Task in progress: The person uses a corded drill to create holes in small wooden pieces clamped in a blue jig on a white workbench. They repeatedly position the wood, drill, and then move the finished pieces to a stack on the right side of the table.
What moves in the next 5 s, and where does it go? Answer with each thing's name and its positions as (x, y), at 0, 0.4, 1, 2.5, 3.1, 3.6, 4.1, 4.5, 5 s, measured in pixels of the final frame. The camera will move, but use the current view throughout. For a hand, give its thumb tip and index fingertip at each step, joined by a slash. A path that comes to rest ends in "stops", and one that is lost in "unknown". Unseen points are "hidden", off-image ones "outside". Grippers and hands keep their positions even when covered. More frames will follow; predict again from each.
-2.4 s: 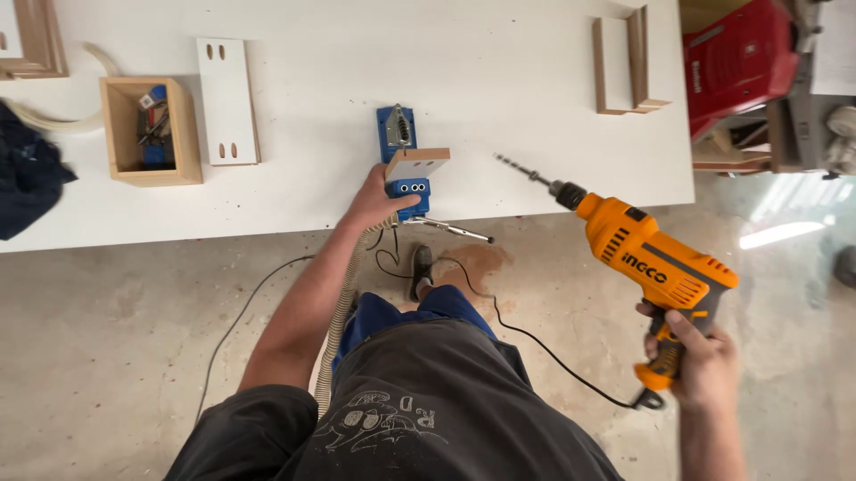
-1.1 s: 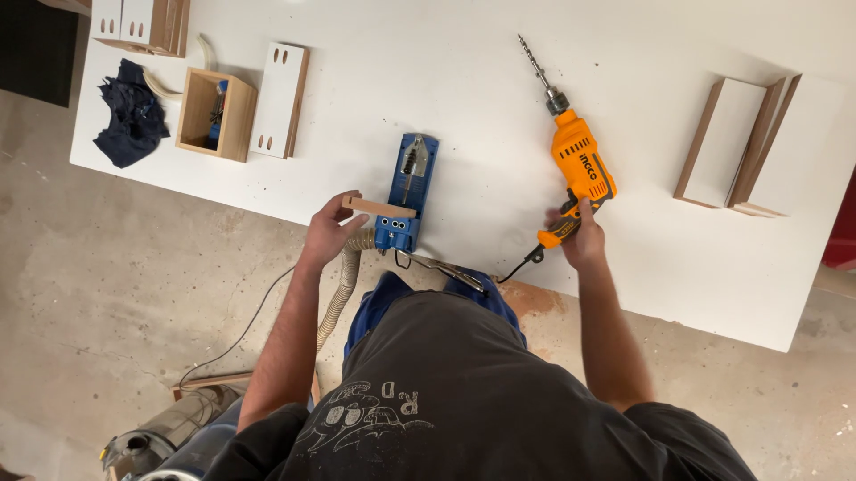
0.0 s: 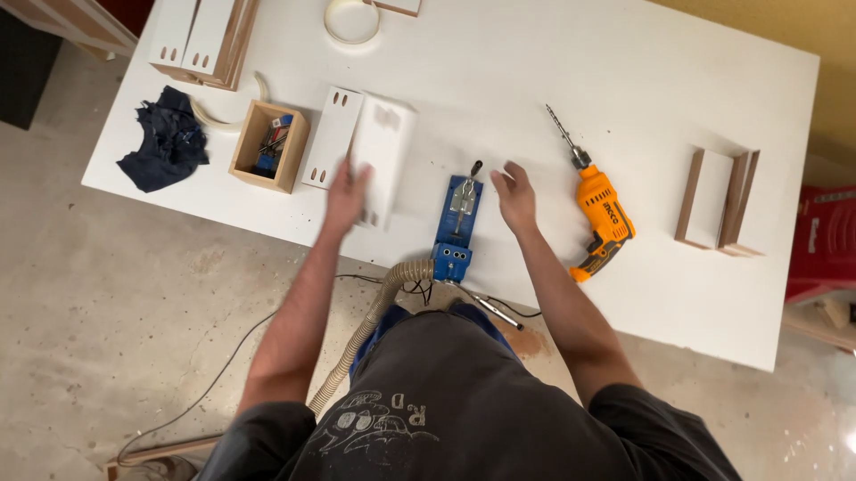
small white laminated board: (381, 160) (329, 124) (331, 135) stops
small white laminated board: (709, 198) (709, 198) (709, 198) (481, 205) (470, 235) stops
left hand: (372, 165)/(356, 156) (348, 147)/(308, 119) (424, 196)/(410, 185) (483, 237)/(479, 223) (447, 245)/(449, 229) (446, 282)/(446, 232) (447, 283)/(445, 234) (448, 280)/(444, 232) (448, 284)/(447, 225)
right hand: (492, 171)/(509, 164) (532, 283)/(545, 279) (683, 269)/(667, 269) (493, 240)/(506, 239) (468, 244)/(475, 256) (465, 246)/(475, 258) (463, 246)/(472, 258) (465, 246)/(475, 259) (469, 254)/(473, 252)

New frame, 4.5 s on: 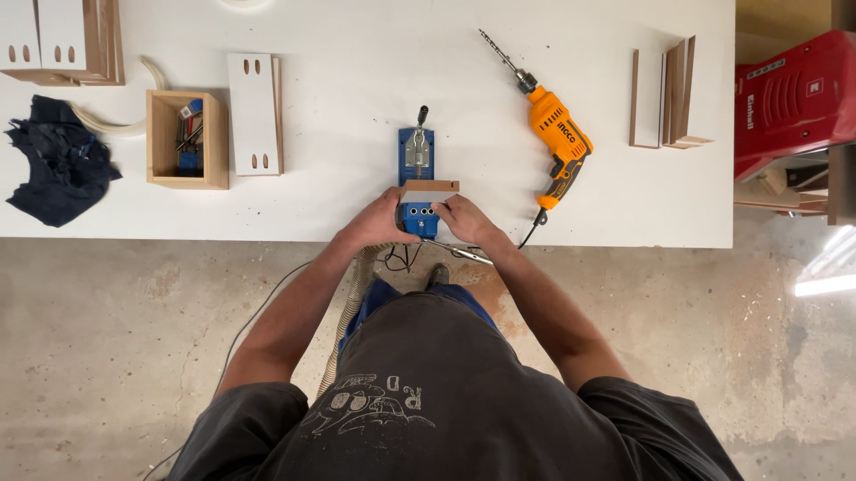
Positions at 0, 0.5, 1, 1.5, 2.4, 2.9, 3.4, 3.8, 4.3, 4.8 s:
orange corded drill: (558, 130) (558, 130) (558, 130) (558, 130) (609, 186) (563, 360) (510, 296) (499, 280) (475, 266) (468, 259)
small white laminated board: (429, 191) (430, 193) (428, 190) (422, 191) (426, 193) (438, 191) (446, 188) stops
right hand: (432, 203)/(444, 213) (437, 211)/(441, 207) (413, 136)/(402, 145) (507, 147)/(530, 127) (617, 249)/(591, 236) (585, 457)/outside (528, 382)/(547, 389) (518, 360)/(534, 366) (488, 337)/(509, 343) (477, 331)/(501, 347)

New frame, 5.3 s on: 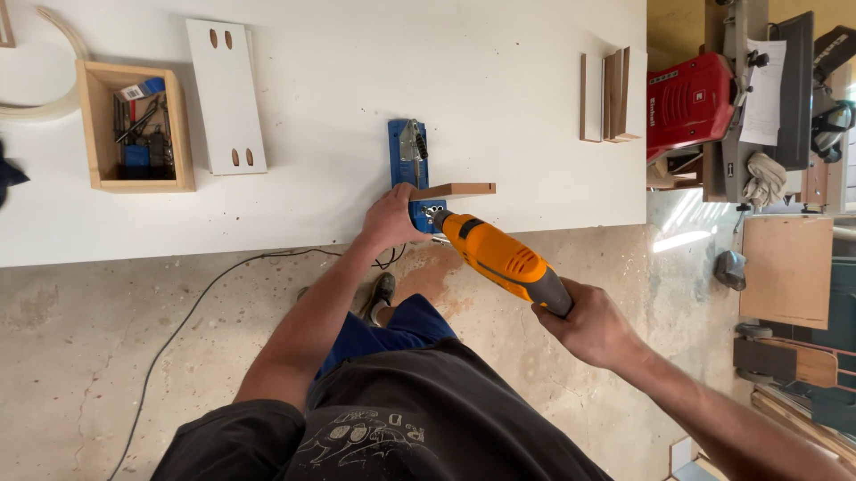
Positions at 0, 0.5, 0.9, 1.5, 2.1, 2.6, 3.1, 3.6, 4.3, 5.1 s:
orange corded drill: (500, 255) (491, 254) (504, 267) (561, 293) (562, 282) (549, 276) (547, 274) (548, 270) (519, 254) (505, 250)
right hand: (541, 318)/(553, 319) (530, 307)/(542, 316) (550, 305)/(556, 302) (618, 344)/(620, 332) (616, 333)/(616, 320) (604, 324)/(605, 310) (603, 325)/(605, 312) (590, 320)/(602, 324) (564, 315)/(579, 311) (549, 302)/(560, 299)

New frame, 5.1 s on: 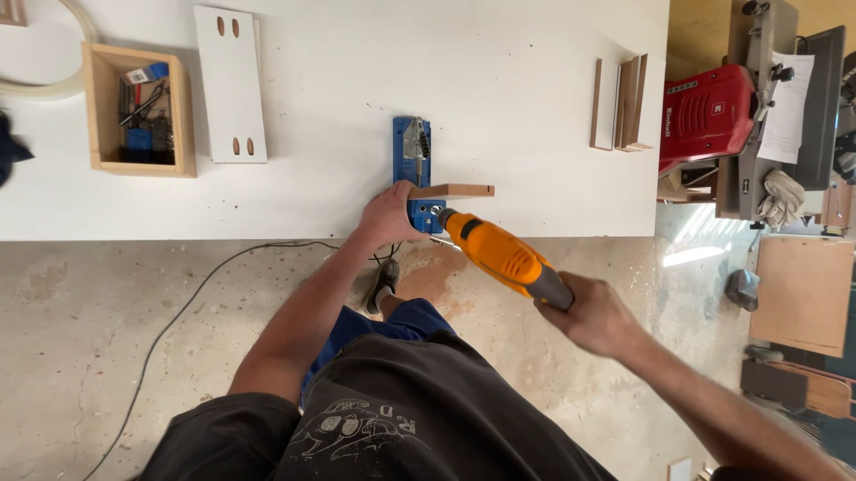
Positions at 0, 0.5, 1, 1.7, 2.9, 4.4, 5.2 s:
orange corded drill: (499, 254) (534, 262) (650, 328) (554, 138) (540, 124) stops
small white laminated board: (451, 191) (453, 191) (450, 190) (446, 190) (478, 192) (432, 185) (429, 192)
left hand: (431, 240)/(415, 192) (432, 244)/(415, 197) (432, 242)/(415, 191) (443, 227)/(399, 188) (456, 203)/(449, 200) (401, 202)/(400, 185) (431, 228)/(398, 185)
right hand: (542, 309)/(554, 307) (606, 318)/(602, 289) (677, 388)/(677, 386) (564, 175)/(550, 166) (389, 149)/(401, 138) (438, 197)/(436, 194) (427, 216)/(425, 193)

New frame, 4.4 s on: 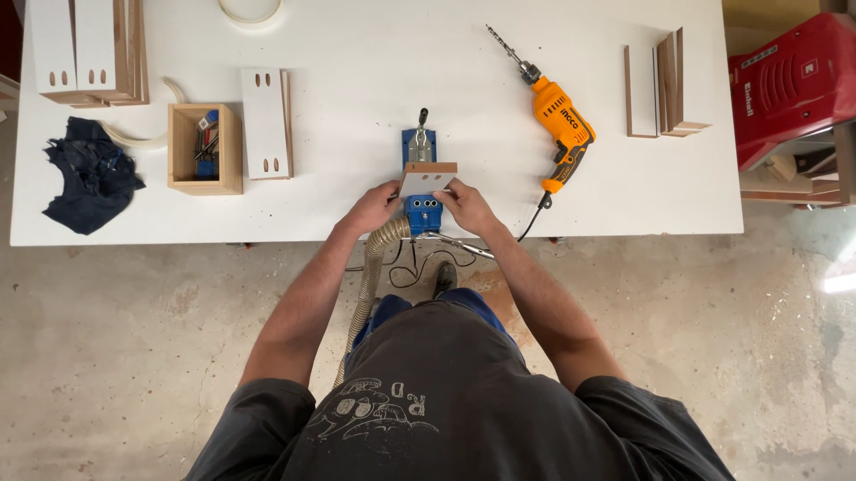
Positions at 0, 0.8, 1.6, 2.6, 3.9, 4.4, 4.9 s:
orange corded drill: (562, 116) (562, 116) (562, 116) (562, 116) (564, 119) (591, 250) (496, 335)
left hand: (404, 199)/(406, 185) (429, 220)/(405, 186) (429, 234)/(404, 186) (425, 238)/(410, 181) (428, 233)/(395, 225) (457, 266)/(452, 226) (459, 271)/(483, 285)
right hand: (438, 192)/(440, 191) (428, 210)/(431, 192) (427, 210)/(432, 201) (415, 143)/(407, 144) (585, 145)/(561, 143) (609, 306)/(571, 272) (506, 399)/(523, 411)

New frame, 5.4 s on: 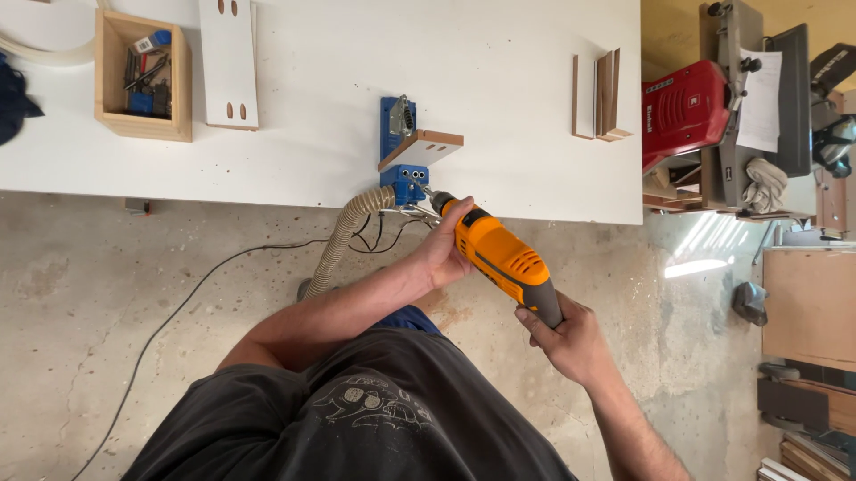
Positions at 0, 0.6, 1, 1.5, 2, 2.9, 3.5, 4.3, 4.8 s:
orange corded drill: (504, 258) (492, 206) (491, 197) (481, 196) (481, 204) (480, 193) (529, 210) (519, 198) (514, 196)
small white laminated board: (421, 150) (421, 150) (433, 146) (438, 148) (441, 156) (438, 146) stops
left hand: (475, 200)/(482, 220) (447, 158)/(477, 182) (418, 202)/(398, 135) (419, 205)/(408, 156) stops
right hand: (518, 312)/(532, 328) (524, 256)/(540, 271) (524, 246)/(543, 260) (511, 246)/(528, 257) (517, 249)/(531, 252) (521, 241)/(538, 245) (582, 267)/(591, 273) (568, 249)/(581, 259) (563, 246)/(576, 254)

